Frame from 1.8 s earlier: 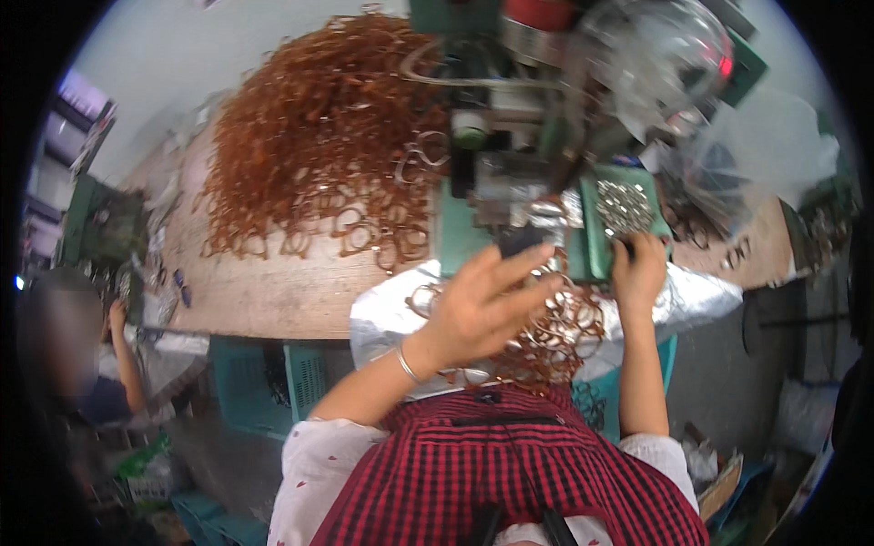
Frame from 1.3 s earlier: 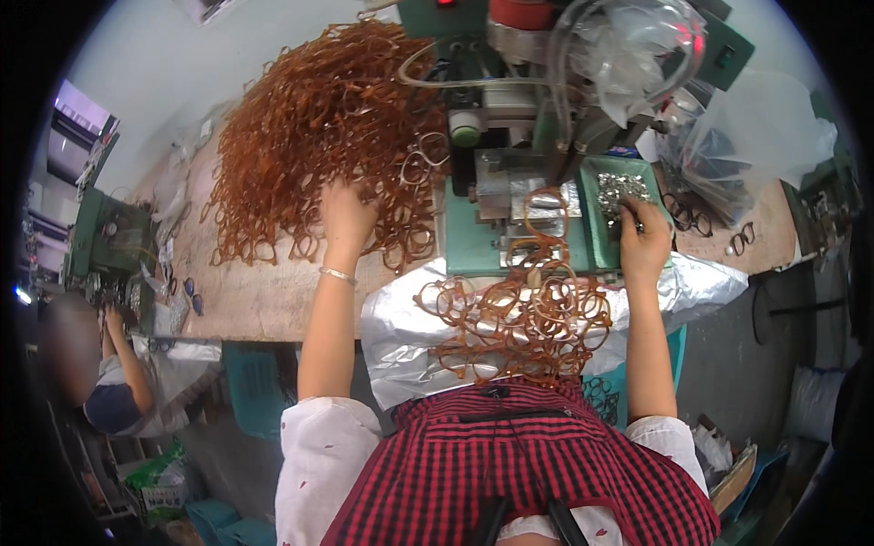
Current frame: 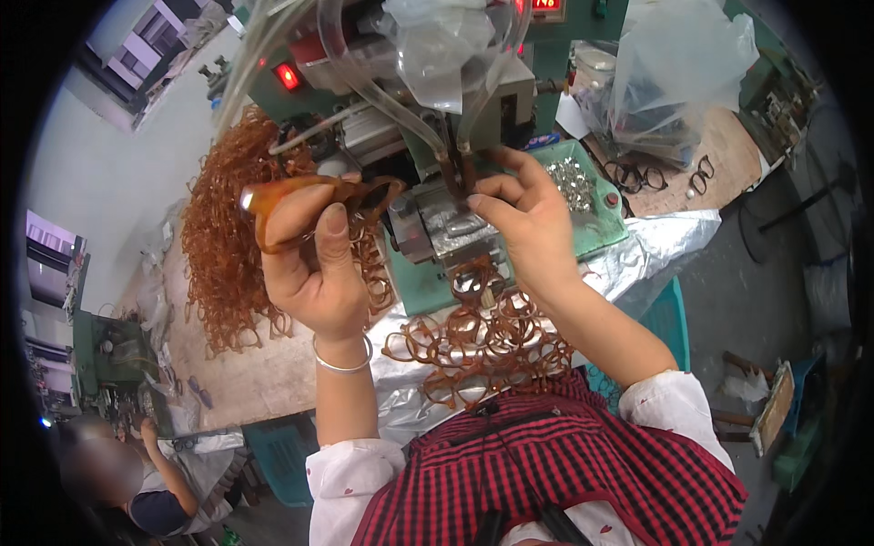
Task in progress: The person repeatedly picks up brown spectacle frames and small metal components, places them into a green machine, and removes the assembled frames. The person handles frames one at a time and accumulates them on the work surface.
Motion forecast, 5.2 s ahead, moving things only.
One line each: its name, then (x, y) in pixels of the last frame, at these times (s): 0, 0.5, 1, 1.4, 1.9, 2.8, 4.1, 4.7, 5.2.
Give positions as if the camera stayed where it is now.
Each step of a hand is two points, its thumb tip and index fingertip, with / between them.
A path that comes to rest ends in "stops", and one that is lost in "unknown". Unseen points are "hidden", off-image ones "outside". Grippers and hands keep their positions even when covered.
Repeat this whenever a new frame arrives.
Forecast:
brown spectacle frame: (325, 199) (472, 239) (467, 256) (467, 256) (467, 256) (467, 256) (467, 256) hidden hidden
brown spectacle frame: hidden hidden hidden hidden (279, 235) (332, 242) (342, 174) (340, 180) (467, 237)
left hand: (342, 214)/(341, 195) (481, 293)/(494, 276) (420, 298)/(420, 283) (355, 199)/(352, 185) (291, 234)/(296, 241) (360, 244)/(356, 224) (348, 196)/(349, 173) (341, 187)/(335, 165) (480, 292)/(494, 273)
right hand: (474, 205)/(485, 155) (589, 191)/(593, 174) (576, 217)/(580, 210) (561, 198)/(562, 187) (568, 230)/(566, 215) (462, 244)/(484, 171) (577, 198)/(577, 190) (469, 203)/(488, 153) (553, 189)/(558, 167)

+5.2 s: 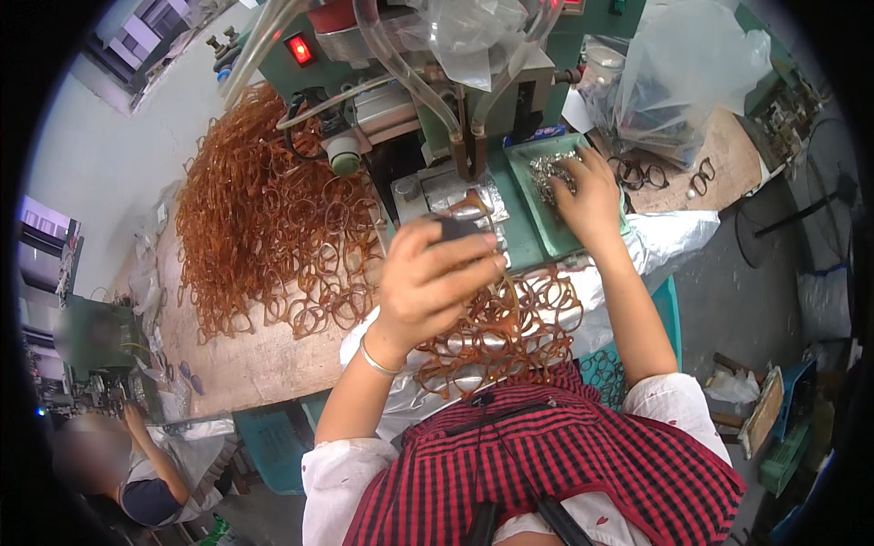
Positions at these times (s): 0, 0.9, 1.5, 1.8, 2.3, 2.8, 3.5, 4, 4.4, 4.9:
brown spectacle frame: (471, 225) (478, 248) (478, 248) (478, 248) hidden hidden hidden hidden hidden hidden
brown spectacle frame: hidden hidden (281, 240) (334, 253) (312, 163) (472, 226) (478, 254) stops
brown spectacle frame: hidden hidden hidden hidden hidden hidden hidden hidden (290, 215) (291, 237)
left hand: (482, 281)/(498, 262) (403, 347)/(401, 319) (282, 237)/(292, 234) (322, 244)/(325, 240) (330, 191)/(316, 166) (482, 286)/(501, 266) (310, 309)/(307, 296) (320, 250)/(317, 239) (295, 233)/(293, 229) (305, 249)/(306, 233)
right hand: (556, 182)/(561, 159) (576, 169)/(576, 158) (594, 223)/(592, 210) (486, 187)/(499, 145) (476, 202)/(497, 144) (572, 196)/(576, 187) (590, 184)/(590, 180) (569, 170)/(569, 158) (590, 199)/(588, 184) (480, 188)/(494, 146)

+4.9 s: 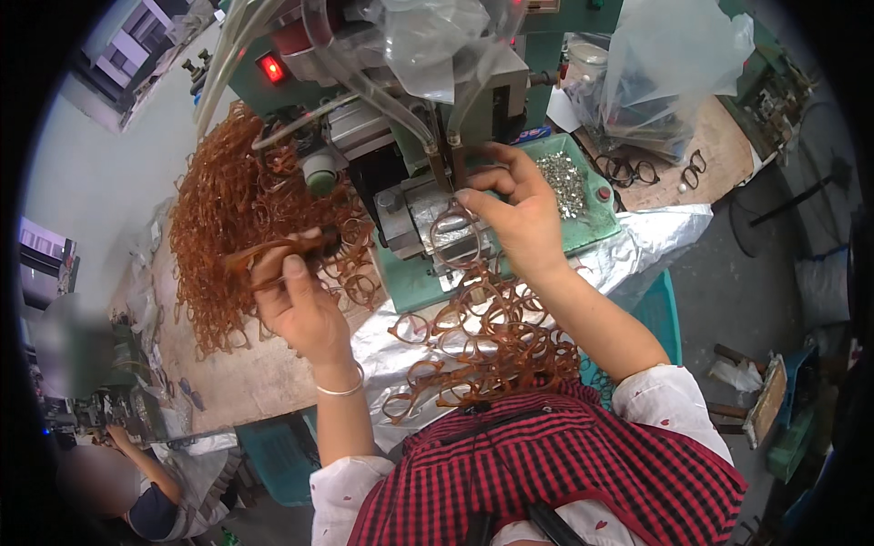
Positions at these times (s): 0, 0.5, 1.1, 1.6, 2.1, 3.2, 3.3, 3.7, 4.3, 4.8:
brown spectacle frame: (280, 253) (456, 232) (464, 253) (464, 253) (464, 253) hidden hidden hidden hidden hidden
brown spectacle frame: hidden hidden hidden hidden (309, 252) (460, 230) (458, 233) (464, 253) stops
brown spectacle frame: hidden hidden hidden hidden hidden hidden hidden hidden (297, 280) (336, 274)
left hand: (294, 264)/(294, 248) (465, 292)/(478, 269) (447, 364)/(434, 328) (348, 276)/(346, 272) (306, 254)/(306, 254) (471, 295)/(488, 270) (475, 294)/(490, 270) (310, 304)/(306, 284) (286, 273)/(279, 264) (322, 253)/(339, 257)
right hand: (465, 195)/(478, 152) (557, 176)/(558, 151) (559, 187)/(563, 179) (557, 188)/(560, 178) (509, 194)/(509, 166) (555, 188)/(561, 180) (544, 176)/(550, 170) (556, 177)/(557, 168) (575, 204)/(575, 194) (472, 190)/(478, 156)

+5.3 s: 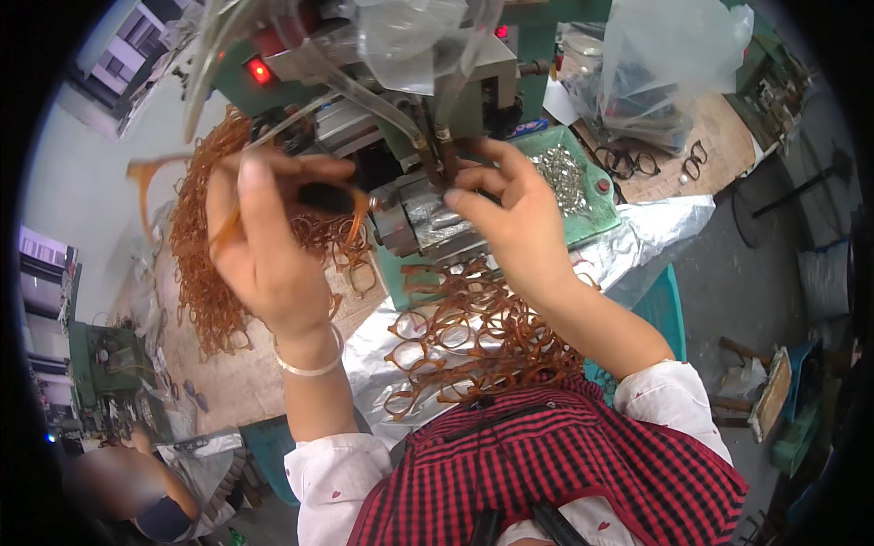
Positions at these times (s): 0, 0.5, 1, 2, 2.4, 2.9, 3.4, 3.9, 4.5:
brown spectacle frame: (253, 198) (459, 263) (458, 251) (458, 251) (458, 251) hidden hidden hidden hidden
brown spectacle frame: hidden hidden hidden (294, 250) (337, 268) (437, 234) (453, 243) (461, 251) (461, 251)
left hand: (252, 172)/(295, 176) (471, 243)/(491, 273) (354, 279)/(349, 273) (298, 250)/(297, 252) (301, 265)/(313, 251) (441, 276)/(446, 254) (457, 299)/(462, 282) (281, 276)/(275, 265) (342, 216)/(324, 208)
right hand: (452, 205)/(460, 151) (559, 181)/(565, 174) (579, 180)/(579, 173) (540, 203)/(534, 181) (463, 191)/(472, 150) (530, 190)/(530, 168) (521, 165)/(526, 156) (554, 150)/(552, 139) (533, 200)/(527, 180)

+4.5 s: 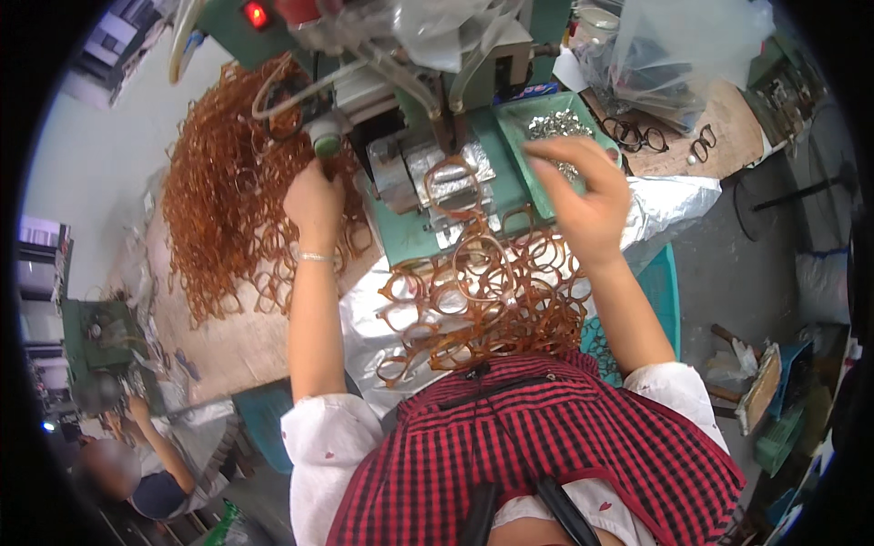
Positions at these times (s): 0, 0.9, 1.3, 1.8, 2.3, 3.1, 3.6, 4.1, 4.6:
brown spectacle frame: hidden (450, 292) (466, 220) (459, 211) (459, 211) (459, 211) hidden hidden hidden
brown spectacle frame: hidden hidden hidden hidden (278, 275) (271, 214) (453, 192) (485, 188) (472, 205)
left hand: (338, 175)/(319, 166) (410, 196)/(441, 226) (481, 194)/(492, 231) (244, 286)/(243, 283) (268, 268)/(269, 273) (270, 219)/(271, 204) (451, 241)/(461, 224) (476, 273)/(476, 239) (301, 226)/(299, 217)
right hand: (540, 162)/(535, 141) (497, 162)/(493, 120) (543, 157)/(544, 145) (584, 131)/(582, 120) (599, 173)/(599, 164) (465, 150)/(483, 108) (555, 150)/(555, 137) (566, 140)/(565, 132) (552, 136)/(548, 127)

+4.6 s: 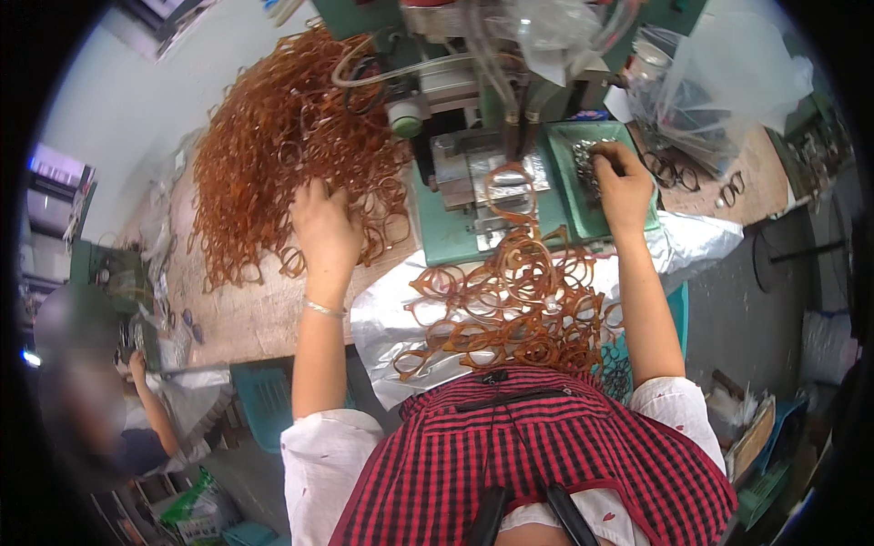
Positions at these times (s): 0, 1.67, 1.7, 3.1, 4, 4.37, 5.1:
brown spectacle frame: hidden (511, 199) (514, 196) (544, 212) hidden hidden hidden
brown spectacle frame: hidden hidden hidden (356, 248) (355, 163) (520, 226) (520, 218)
left hand: (345, 206)/(344, 197) (511, 262)/(534, 245) (511, 262)/(534, 245) (366, 230)/(357, 230) (406, 147)/(434, 165) (535, 209)/(546, 248) (526, 292)/(501, 245)
right hand: (600, 162)/(597, 154) (598, 175)/(604, 161) (600, 177)/(606, 165) (618, 198)/(615, 184) (531, 186)/(543, 131) (606, 177)/(612, 168) (628, 164)/(628, 154)

